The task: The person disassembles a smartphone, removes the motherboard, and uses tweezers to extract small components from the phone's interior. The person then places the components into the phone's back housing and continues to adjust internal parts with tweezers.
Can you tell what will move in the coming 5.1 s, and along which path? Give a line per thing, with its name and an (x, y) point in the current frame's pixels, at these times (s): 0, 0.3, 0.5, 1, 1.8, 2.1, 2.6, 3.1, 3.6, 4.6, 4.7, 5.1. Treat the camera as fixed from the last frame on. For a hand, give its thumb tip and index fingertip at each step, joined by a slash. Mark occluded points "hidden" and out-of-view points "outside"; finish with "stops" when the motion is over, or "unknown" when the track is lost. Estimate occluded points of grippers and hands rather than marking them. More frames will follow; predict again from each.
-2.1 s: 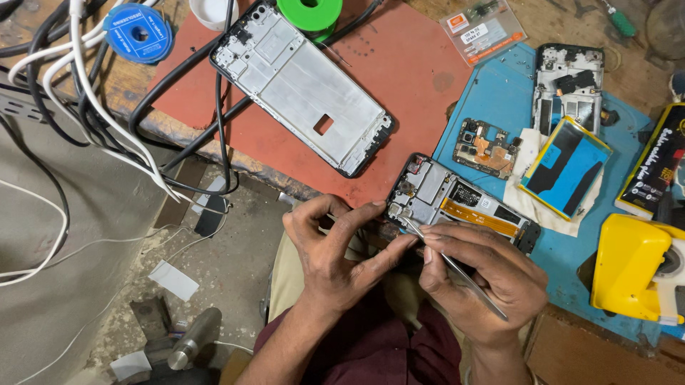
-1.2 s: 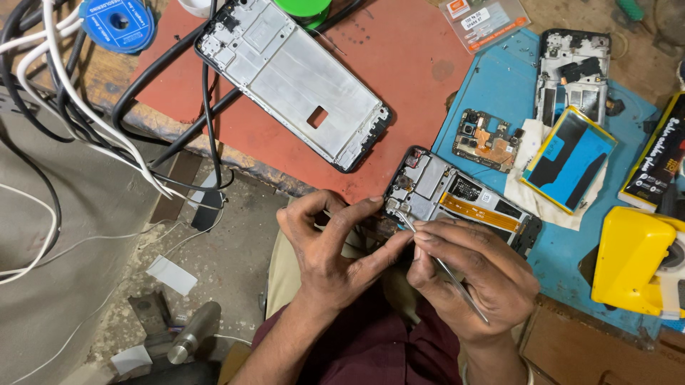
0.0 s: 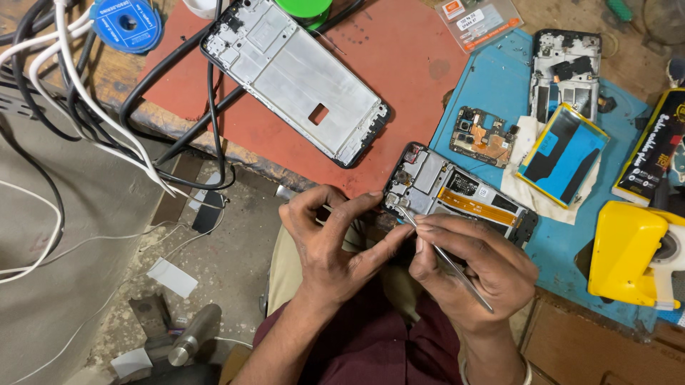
curved metal tweezers: (445, 258) (444, 256) (451, 257) (461, 253) (453, 246) (456, 246) (475, 233) (472, 225) (469, 229) (466, 232) (465, 230) (472, 227)
left hand: (406, 233)/(371, 199) (406, 234)/(370, 198) (407, 234)/(371, 198) (408, 233)/(372, 199) (408, 231)/(372, 196) (408, 230)/(372, 196) (410, 229)/(374, 196) (410, 222)/(376, 199) (406, 220)/(374, 198) (404, 219)/(376, 199) (406, 220)/(378, 198) (411, 222)/(377, 198)
right hand: (410, 250)/(427, 228) (412, 241)/(426, 225) (418, 247)/(431, 225) (429, 246)/(440, 212) (417, 244)/(425, 215) (415, 241)/(428, 213) (440, 235)/(442, 213) (432, 227)/(434, 202) (430, 230)/(431, 209) (425, 229)/(429, 210) (426, 227)/(429, 208) (432, 226)/(436, 202)

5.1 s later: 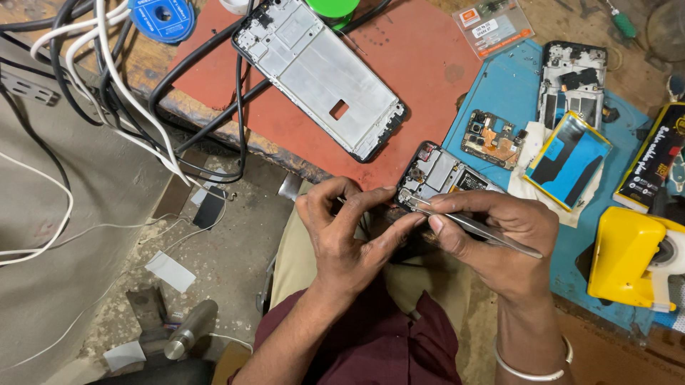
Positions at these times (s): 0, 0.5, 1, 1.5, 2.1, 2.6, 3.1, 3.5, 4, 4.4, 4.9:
curved metal tweezers: (476, 228) (475, 227) (473, 229) (470, 231) (469, 233) (470, 230) (452, 249) (453, 248) (455, 248) (458, 244) (447, 246)
right hand: (438, 226)/(442, 202) (435, 224)/(439, 199) (432, 225)/(437, 203) (431, 223)/(438, 203) (437, 227)/(448, 197) (432, 224)/(443, 201) (418, 226)/(432, 215) (416, 229)/(435, 216) (417, 227)/(436, 214) (424, 226)/(441, 212) (415, 230)/(431, 218)

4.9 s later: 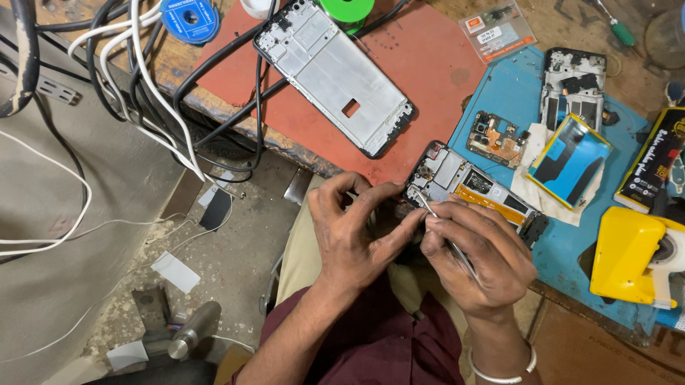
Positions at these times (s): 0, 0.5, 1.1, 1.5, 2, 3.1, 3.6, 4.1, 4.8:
curved metal tweezers: (452, 243) (454, 244) (455, 246) (457, 248) (466, 247) (512, 280) (512, 290) (505, 303) (507, 307)
tiny round metal phone component: (413, 192) (413, 192) (413, 192) (413, 192) (420, 186) (432, 248) stops
left hand: (422, 218)/(393, 189) (420, 218)/(392, 189) (421, 217)/(391, 189) (420, 217)/(390, 188) (418, 215)/(389, 186) (422, 265)/(420, 244) (415, 265)/(419, 233) (423, 265)/(431, 255) (423, 264)/(430, 247)
right hand: (420, 228)/(436, 216) (422, 226)/(441, 215) (424, 226)/(442, 218) (425, 225)/(444, 216) (433, 227)/(451, 217) (492, 268)/(500, 269) (487, 278)/(498, 278) (481, 287)/(499, 287) (481, 292)/(500, 292)

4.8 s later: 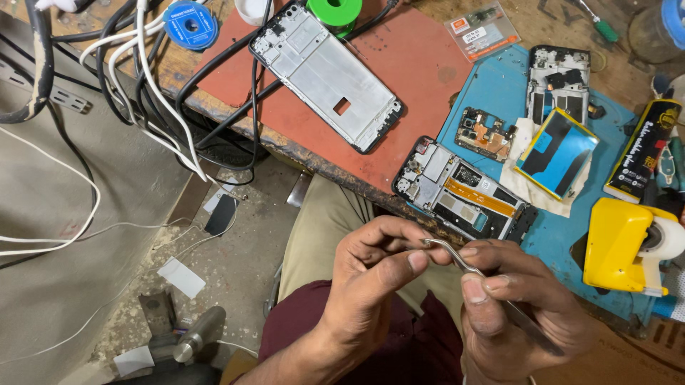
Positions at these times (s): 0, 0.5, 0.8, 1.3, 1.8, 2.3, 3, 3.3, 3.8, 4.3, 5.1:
curved metal tweezers: (500, 296) (501, 299) (496, 290) (494, 290) (491, 288) (511, 285) (587, 269) (554, 234) (392, 139) (376, 155) hidden
silver phone housing with black rim: (326, 78) (326, 78) (326, 78) (326, 78) (326, 78) (326, 78) (349, 87) (357, 109) (356, 107) (385, 99) (384, 93)
tiny round metal phone component: (425, 243) (424, 246) (423, 246) (421, 241) (422, 238) (434, 226) (522, 204) (490, 168) (351, 100) hidden hidden
left hand: (417, 257)/(424, 240) (414, 257)/(423, 244) (412, 256)/(418, 250) (412, 255)/(418, 246) (411, 254)/(418, 246) (419, 246)/(419, 233) (333, 125)/(339, 116) (345, 158)/(348, 131) (309, 139)/(280, 113) (332, 144)/(316, 126) (330, 143)/(316, 128)
right hand: (475, 283)/(492, 282) (475, 283)/(494, 282) (478, 286)/(499, 280) (478, 289)/(499, 270) (471, 288)/(496, 275) (492, 282)/(528, 280) (576, 251)/(611, 262) (532, 215)/(561, 219) (373, 155)/(373, 137) (373, 169)/(361, 157) (381, 172)/(380, 152)

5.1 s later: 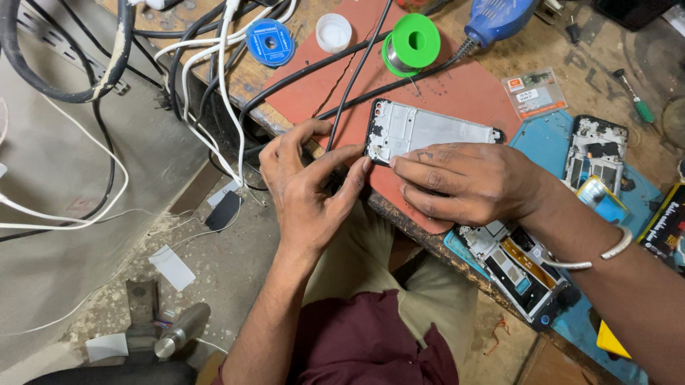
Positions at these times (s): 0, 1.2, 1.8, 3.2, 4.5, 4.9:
curved metal tweezers: hidden hidden hidden (469, 173) (516, 229) (452, 180)
left hand: (366, 167)/(355, 151) (364, 167)/(354, 151) (366, 166)/(356, 151) (364, 184)/(367, 147) (373, 164)/(370, 99) (372, 169)/(378, 102)
right hand: (412, 204)/(416, 186) (417, 200)/(414, 183) (412, 209)/(414, 187) (440, 174)/(438, 154) (522, 197)/(502, 184) (421, 172)/(427, 153)

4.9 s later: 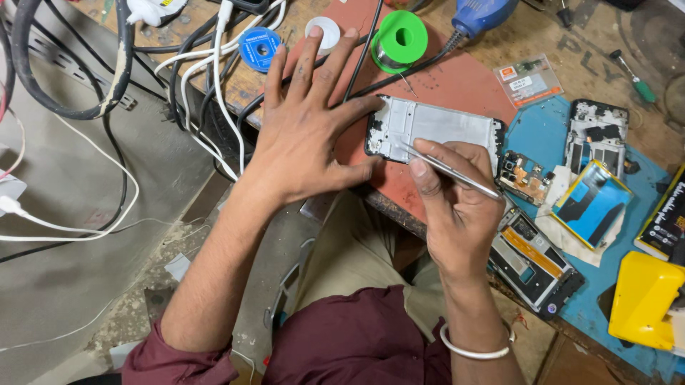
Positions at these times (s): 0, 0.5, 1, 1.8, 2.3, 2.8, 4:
curved metal tweezers: (451, 172) (437, 169) (431, 165) stops
left hand: (372, 166)/(373, 100) (370, 197)/(369, 169) (370, 196)/(367, 166) (366, 187)/(368, 155) (367, 184)/(366, 151) (368, 186)/(363, 153) (364, 189)/(368, 155)
right hand: (419, 167)/(424, 147) (407, 172)/(429, 154) (398, 164)/(423, 150) (398, 167)/(424, 153) (396, 164)/(421, 152) stops

